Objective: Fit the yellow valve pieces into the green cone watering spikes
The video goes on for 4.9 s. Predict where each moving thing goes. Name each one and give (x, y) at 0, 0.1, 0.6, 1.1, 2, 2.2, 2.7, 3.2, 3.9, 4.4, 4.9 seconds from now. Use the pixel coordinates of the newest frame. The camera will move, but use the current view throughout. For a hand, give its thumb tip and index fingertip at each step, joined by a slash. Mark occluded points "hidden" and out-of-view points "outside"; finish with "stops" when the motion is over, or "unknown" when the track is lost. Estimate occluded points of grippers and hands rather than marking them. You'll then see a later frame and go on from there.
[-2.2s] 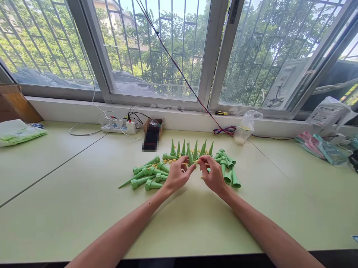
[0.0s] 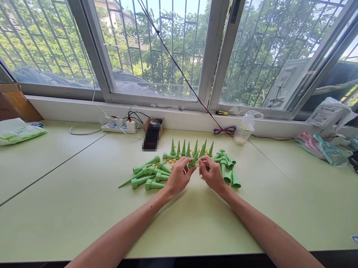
right hand: (199, 161)/(198, 164) (199, 161)/(198, 164) (197, 163)/(195, 159) (197, 164)/(195, 162) (197, 164)/(196, 169) (198, 164)/(198, 171) (198, 163)/(199, 171) (196, 165)/(193, 161) (196, 166)/(193, 163) (196, 166)/(195, 167) (198, 164)/(199, 173)

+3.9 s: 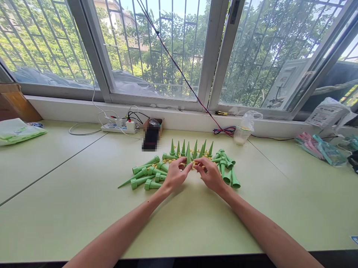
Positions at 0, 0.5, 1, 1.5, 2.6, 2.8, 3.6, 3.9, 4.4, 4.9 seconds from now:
left hand: (193, 164)/(191, 165) (193, 166)/(192, 161) (195, 170)/(194, 162) (198, 173)/(194, 162) (195, 172)/(190, 170) (196, 172)/(193, 168) (195, 172)/(193, 164) (194, 171)/(193, 163) (194, 172)/(193, 164) (196, 171)/(196, 156)
right hand: (196, 166)/(193, 164) (195, 166)/(194, 167) (198, 164)/(199, 173) (197, 164)/(200, 173) (195, 167)/(199, 175) (195, 165)/(200, 174) (194, 163)/(195, 172) (194, 163)/(194, 172) (193, 165)/(195, 174) (195, 161)/(196, 168)

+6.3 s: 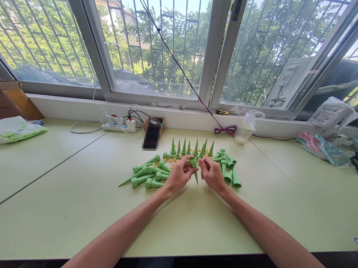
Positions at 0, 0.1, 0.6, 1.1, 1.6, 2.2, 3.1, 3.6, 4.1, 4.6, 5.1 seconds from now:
left hand: (199, 168)/(196, 159) (198, 169)/(196, 160) (199, 170)/(198, 160) (201, 169)/(197, 155) (191, 155)/(192, 178) (198, 163)/(195, 173) (200, 167)/(199, 163) (195, 157)/(197, 176) (198, 162)/(196, 173) (202, 170)/(197, 166) (201, 170)/(198, 165)

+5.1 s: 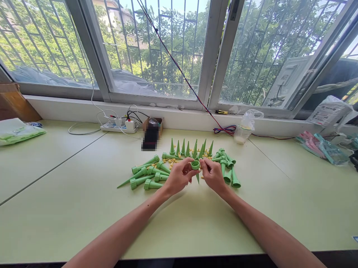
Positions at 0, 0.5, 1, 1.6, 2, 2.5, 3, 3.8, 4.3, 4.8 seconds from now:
left hand: (201, 171)/(197, 165) (197, 172)/(200, 164) (202, 173)/(198, 160) (196, 160)/(197, 176) (200, 168)/(193, 174) (201, 173)/(198, 172) (199, 169)/(199, 168) (195, 160)/(198, 177) (200, 168)/(195, 175) (201, 171)/(196, 170)

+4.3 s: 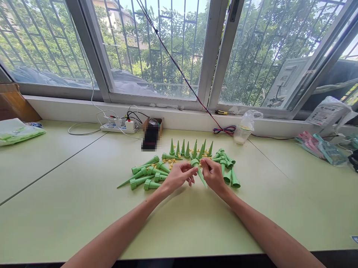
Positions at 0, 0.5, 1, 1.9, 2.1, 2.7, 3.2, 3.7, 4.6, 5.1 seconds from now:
left hand: (199, 169)/(195, 175) (201, 171)/(196, 171) (200, 170)/(200, 167) (193, 158)/(197, 180) (194, 159)/(198, 178) (201, 171)/(196, 176) (198, 172)/(199, 171) (195, 159)/(195, 172) (199, 167)/(194, 177) (201, 171)/(197, 168)

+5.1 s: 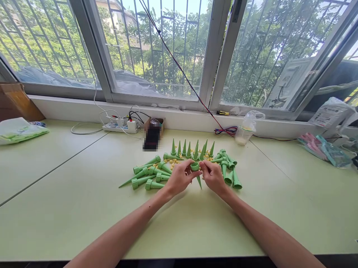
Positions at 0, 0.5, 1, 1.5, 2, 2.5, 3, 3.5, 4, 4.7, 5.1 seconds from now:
green cone watering spike: (196, 170) (196, 167) (197, 168) (199, 164) (197, 169) (196, 163) (196, 169) (199, 172) (200, 169) (202, 174) (199, 172)
left hand: (203, 172)/(198, 168) (202, 171)/(200, 167) (200, 171)/(201, 165) (194, 157)/(196, 178) (198, 164)/(198, 174) (201, 171)/(197, 173) (198, 173)/(201, 171) (196, 174)/(205, 170) (193, 161)/(192, 165) (205, 172)/(202, 176) (203, 177)/(199, 172)
right hand: (200, 163)/(205, 173) (201, 163)/(206, 173) (201, 162)/(205, 173) (204, 160)/(207, 171) (202, 162)/(205, 173) (202, 163)/(206, 173) (201, 165)/(205, 175) (201, 165)/(205, 176) (205, 162)/(206, 172) (206, 167)/(208, 177) (204, 165)/(207, 176)

